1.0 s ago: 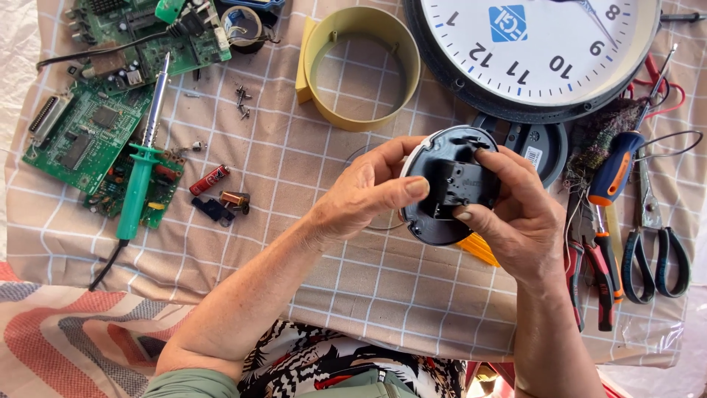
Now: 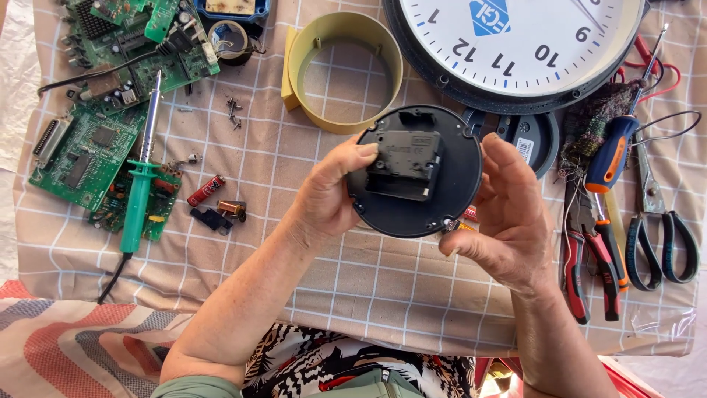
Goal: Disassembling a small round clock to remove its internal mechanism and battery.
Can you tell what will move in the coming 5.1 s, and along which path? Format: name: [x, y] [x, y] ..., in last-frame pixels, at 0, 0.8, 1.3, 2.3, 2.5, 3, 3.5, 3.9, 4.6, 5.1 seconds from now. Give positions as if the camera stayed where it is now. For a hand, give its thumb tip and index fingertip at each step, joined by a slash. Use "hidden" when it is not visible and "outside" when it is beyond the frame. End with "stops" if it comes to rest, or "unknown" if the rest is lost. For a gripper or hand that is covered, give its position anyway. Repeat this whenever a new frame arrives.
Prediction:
small round black clock body with mechanism: [414, 171] [409, 193] [425, 176] [428, 189] [425, 188] [417, 175] [418, 177] [411, 178] [403, 170] [403, 168]
left hand: [375, 154]/[403, 138] [359, 168]/[403, 147] [396, 181]/[405, 133] [414, 185]/[420, 158] [413, 182]/[417, 157] [406, 166]/[404, 147] [411, 167]/[404, 149] [407, 165]/[398, 155] [392, 157]/[389, 142] [395, 156]/[390, 143]
right hand: [453, 250]/[493, 142] [448, 257]/[482, 175] [501, 198]/[477, 150] [457, 183]/[466, 152] [456, 177]/[462, 149] [439, 195]/[466, 134] [435, 197]/[464, 137] [428, 196]/[454, 140] [531, 146]/[533, 131] [455, 183]/[455, 171]

